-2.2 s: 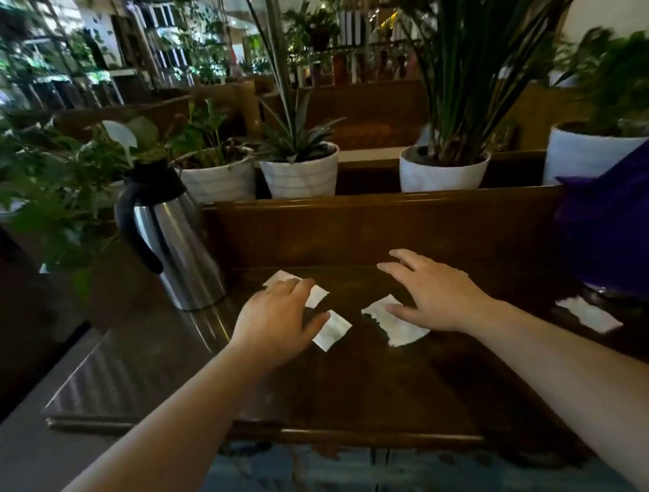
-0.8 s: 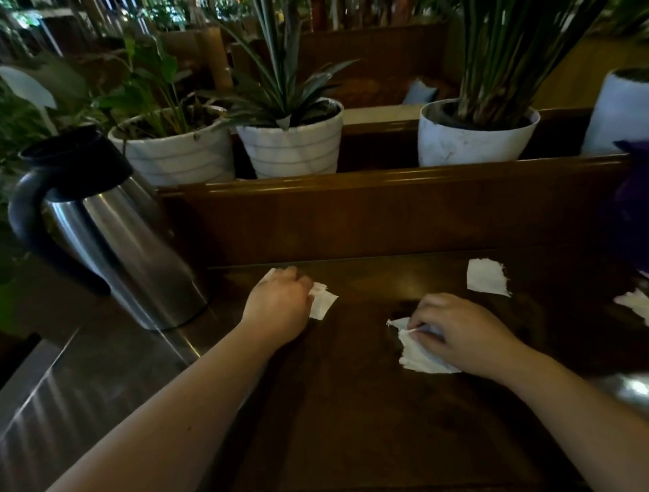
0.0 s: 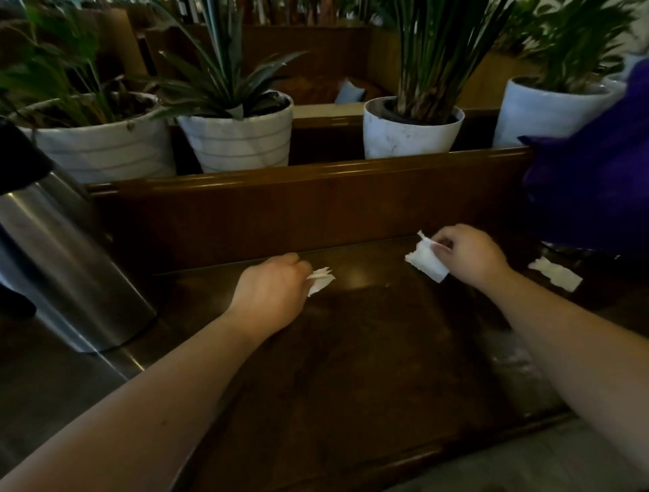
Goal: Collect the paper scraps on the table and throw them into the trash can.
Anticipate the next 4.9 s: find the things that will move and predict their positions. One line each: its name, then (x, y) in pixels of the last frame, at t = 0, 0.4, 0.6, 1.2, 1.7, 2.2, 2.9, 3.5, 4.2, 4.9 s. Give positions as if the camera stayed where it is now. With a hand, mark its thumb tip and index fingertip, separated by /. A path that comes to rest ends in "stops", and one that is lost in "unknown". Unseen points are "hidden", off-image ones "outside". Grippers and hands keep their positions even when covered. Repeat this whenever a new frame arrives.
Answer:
small white paper scrap: (319, 282) (353, 286) (392, 295) (547, 283) (575, 284) (621, 306) outside outside outside hidden
long white paper scrap: (316, 274) (350, 276) (388, 283) (540, 271) (560, 274) (604, 293) outside outside outside hidden
large torn white paper scrap: (428, 259) (436, 279) (477, 302) (576, 282) (550, 277) (621, 314) outside outside outside hidden
ragged white paper scrap: (556, 273) (556, 273) (556, 273) (543, 268) (519, 268) (576, 296) hidden hidden hidden hidden
left hand: (314, 276)/(313, 275) (347, 277)/(344, 277) (386, 287)/(384, 284) (538, 273)/(529, 274) (565, 277)/(552, 276) (611, 297)/(588, 295) outside outside outside outside
right hand: (432, 244)/(431, 241) (437, 273)/(439, 273) (480, 292)/(484, 297) (584, 276)/(595, 279) (556, 274)/(550, 266) (623, 305)/(626, 306) outside outside outside outside

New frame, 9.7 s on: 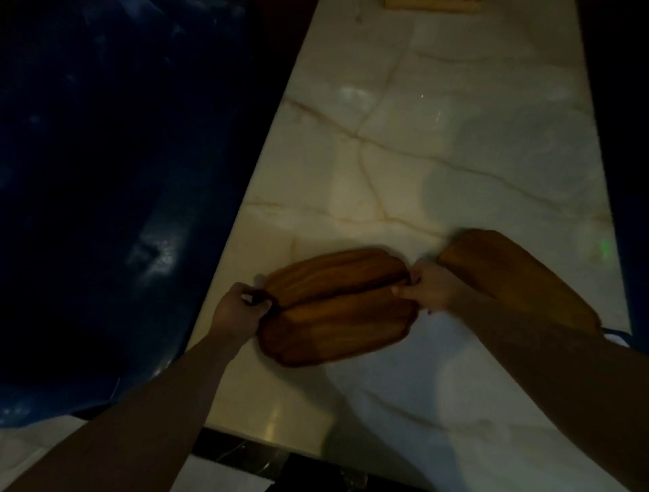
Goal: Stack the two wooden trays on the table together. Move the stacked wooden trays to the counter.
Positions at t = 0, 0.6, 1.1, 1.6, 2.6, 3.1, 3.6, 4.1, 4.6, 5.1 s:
wooden tray with dark stripe: (337, 306) (468, 284) (518, 305) (510, 306) (491, 249) (266, 425) hidden hidden hidden hidden
plain wooden tray: (518, 287) (518, 287) hidden hidden (489, 259) (272, 414) hidden hidden hidden hidden
left hand: (270, 301)/(259, 295) (394, 243)/(396, 235) (465, 249)/(468, 245) (468, 250)/(460, 239) (409, 225)/(403, 229) outside unknown
right hand: (391, 290)/(408, 289) (552, 303)/(551, 299) (606, 350)/(602, 350) (587, 355)/(591, 367) (609, 242)/(592, 236) (416, 327)/(392, 324) unknown

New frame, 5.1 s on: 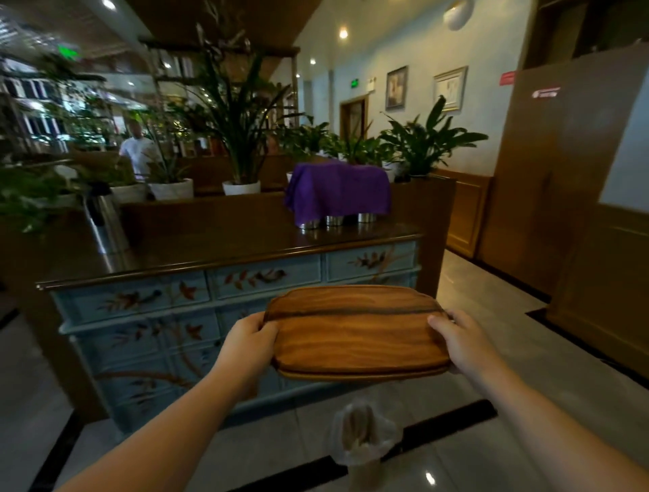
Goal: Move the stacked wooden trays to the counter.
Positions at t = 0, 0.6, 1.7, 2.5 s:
wooden tray with dark stripe: (357, 330) (282, 252) (224, 234) (232, 236)
plain wooden tray: (357, 338) (282, 256) (224, 237) (232, 238)
left hand: (276, 321)/(289, 330) (233, 250)/(240, 255) (194, 232)/(193, 234) (205, 236)/(203, 238)
right hand: (426, 311)/(426, 319) (314, 242)/(316, 244) (244, 227)/(255, 230) (251, 229)/(265, 229)

